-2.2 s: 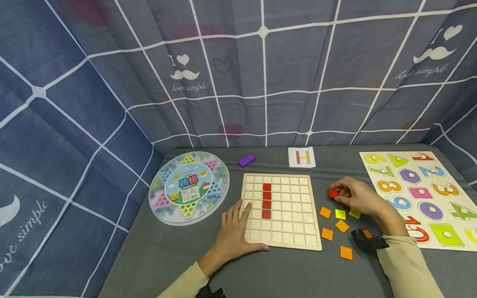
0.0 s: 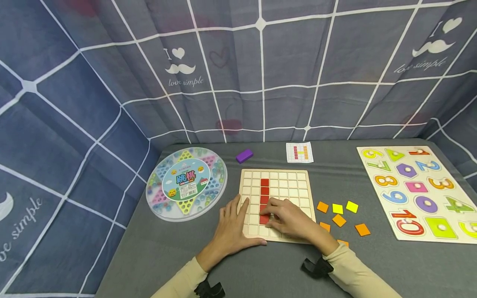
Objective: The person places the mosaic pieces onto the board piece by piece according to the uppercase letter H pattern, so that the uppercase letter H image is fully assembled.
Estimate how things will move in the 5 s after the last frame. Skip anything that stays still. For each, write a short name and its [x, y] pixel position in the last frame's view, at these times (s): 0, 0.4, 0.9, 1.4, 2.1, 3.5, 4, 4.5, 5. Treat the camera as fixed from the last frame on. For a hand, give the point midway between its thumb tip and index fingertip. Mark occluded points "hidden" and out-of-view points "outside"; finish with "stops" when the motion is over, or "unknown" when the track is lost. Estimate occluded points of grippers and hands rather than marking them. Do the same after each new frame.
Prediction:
right hand: [262, 223] [261, 223] [262, 224] [262, 225] [297, 207] [338, 210] stops

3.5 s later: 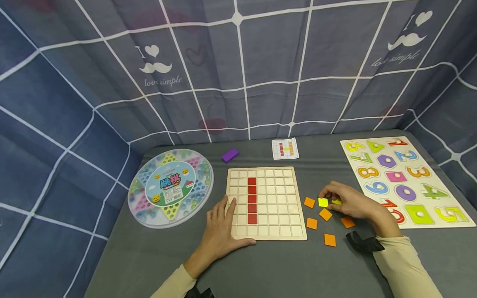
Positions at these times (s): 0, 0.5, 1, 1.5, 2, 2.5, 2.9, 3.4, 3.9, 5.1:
yellow square tile: [323, 202] [323, 201] [323, 202] [323, 201] [321, 199] [304, 196] [271, 199] [262, 197] stops
right hand: [324, 205] [324, 205] [324, 205] [324, 205] [323, 203] [304, 200] [273, 201] [262, 201] [261, 201] [295, 188]

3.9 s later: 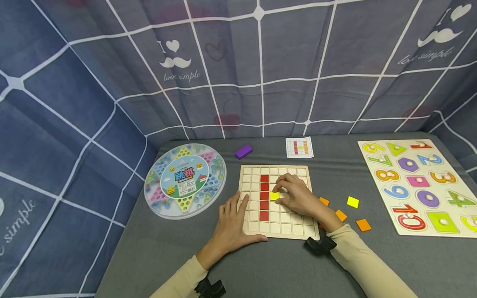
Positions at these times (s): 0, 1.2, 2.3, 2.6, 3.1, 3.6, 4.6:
yellow square tile: [353, 202] hidden [343, 199] [342, 199] [342, 200] [341, 199] [339, 196]
right hand: [274, 199] [309, 187] [341, 201] [343, 202] [343, 203] [342, 203] [340, 199]

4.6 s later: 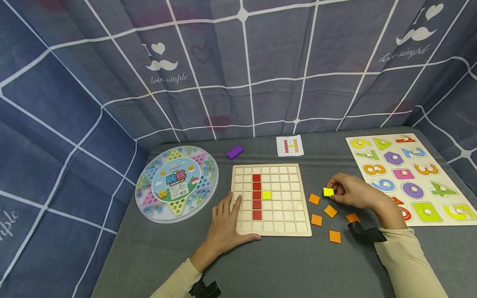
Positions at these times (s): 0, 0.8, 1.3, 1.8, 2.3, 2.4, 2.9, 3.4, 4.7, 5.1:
yellow square tile: [329, 192] [285, 192] [277, 195] stops
right hand: [330, 195] [287, 195] [278, 197] [277, 197] [275, 199] [275, 199] [295, 196] [312, 216] [317, 219] [317, 218]

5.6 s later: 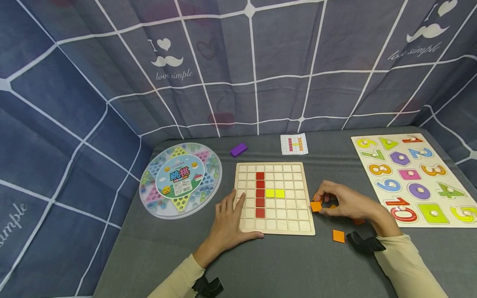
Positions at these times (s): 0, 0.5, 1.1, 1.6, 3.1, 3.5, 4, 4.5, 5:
orange square tile: [316, 206] [293, 173] [288, 175] stops
right hand: [317, 209] [297, 177] [290, 177] [290, 177] [315, 198] [318, 202] [316, 200] stops

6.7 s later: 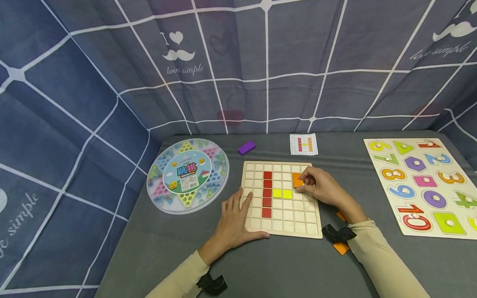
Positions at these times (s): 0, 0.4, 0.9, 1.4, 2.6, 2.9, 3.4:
orange square tile: [341, 248] [341, 248] [341, 248] [341, 248] [341, 248] [344, 252] [338, 230]
right hand: [299, 187] [298, 188] [298, 188] [297, 188] [338, 242] [338, 249] [335, 232]

